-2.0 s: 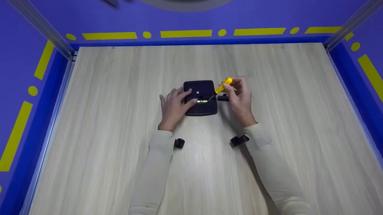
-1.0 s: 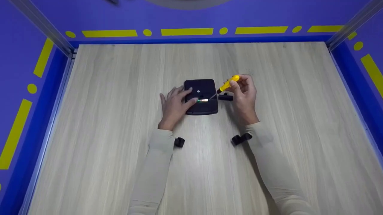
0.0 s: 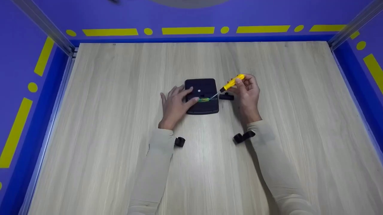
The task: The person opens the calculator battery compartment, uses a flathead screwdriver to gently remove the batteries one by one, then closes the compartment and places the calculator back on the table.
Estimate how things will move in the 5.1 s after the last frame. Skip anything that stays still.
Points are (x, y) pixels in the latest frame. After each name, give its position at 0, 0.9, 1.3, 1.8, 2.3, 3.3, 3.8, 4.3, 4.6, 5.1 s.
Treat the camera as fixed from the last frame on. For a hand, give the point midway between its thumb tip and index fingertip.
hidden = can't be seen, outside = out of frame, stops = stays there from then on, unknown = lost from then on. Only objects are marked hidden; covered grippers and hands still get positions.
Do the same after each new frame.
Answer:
yellow flathead screwdriver: (228, 85) (222, 87) (219, 88) (216, 90) (213, 91) (222, 86) (225, 85) stops
right hand: (240, 81) (227, 84) (224, 86) (220, 88) (216, 89) (228, 84) (234, 80) (238, 79) stops

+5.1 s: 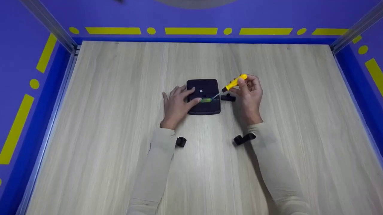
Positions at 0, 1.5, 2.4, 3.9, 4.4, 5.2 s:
yellow flathead screwdriver: (230, 85) (253, 76) (258, 76) (256, 83) stops
right hand: (242, 80) (264, 73) (266, 75) (263, 90) (262, 93) (260, 95)

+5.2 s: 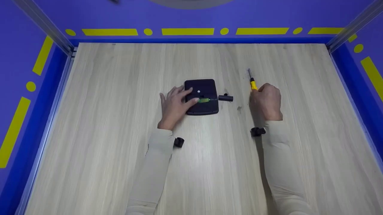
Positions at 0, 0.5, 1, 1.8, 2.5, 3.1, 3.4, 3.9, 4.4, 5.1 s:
right hand: (257, 95) (260, 87) (249, 84) (225, 90) (211, 99) (208, 104) stops

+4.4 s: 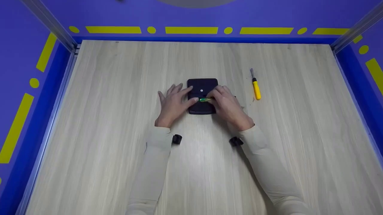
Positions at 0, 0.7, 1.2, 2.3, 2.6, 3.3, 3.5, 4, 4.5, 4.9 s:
green and gold battery: (206, 100) (206, 100) (208, 97) (216, 90) (221, 85) (227, 81) (227, 82) (227, 86) stops
right hand: (211, 101) (209, 102) (212, 99) (219, 93) (224, 89) (230, 85) (230, 86) (230, 88) stops

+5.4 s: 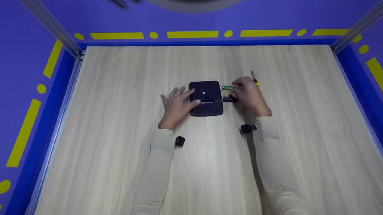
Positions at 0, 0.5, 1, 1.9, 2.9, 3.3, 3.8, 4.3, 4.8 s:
black battery cover: (230, 99) (230, 99) (230, 99) (229, 100) (223, 93) (213, 98) (207, 100) stops
right hand: (234, 90) (234, 94) (232, 99) (231, 99) (226, 91) (219, 94) (210, 99) stops

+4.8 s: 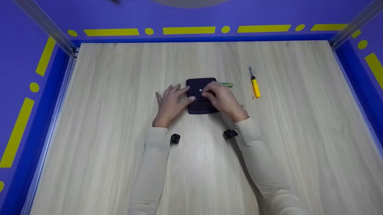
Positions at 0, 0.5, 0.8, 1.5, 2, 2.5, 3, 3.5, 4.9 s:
right hand: (205, 97) (205, 96) (205, 96) (207, 95) (207, 95) (207, 95) (207, 95) (207, 95) (219, 91)

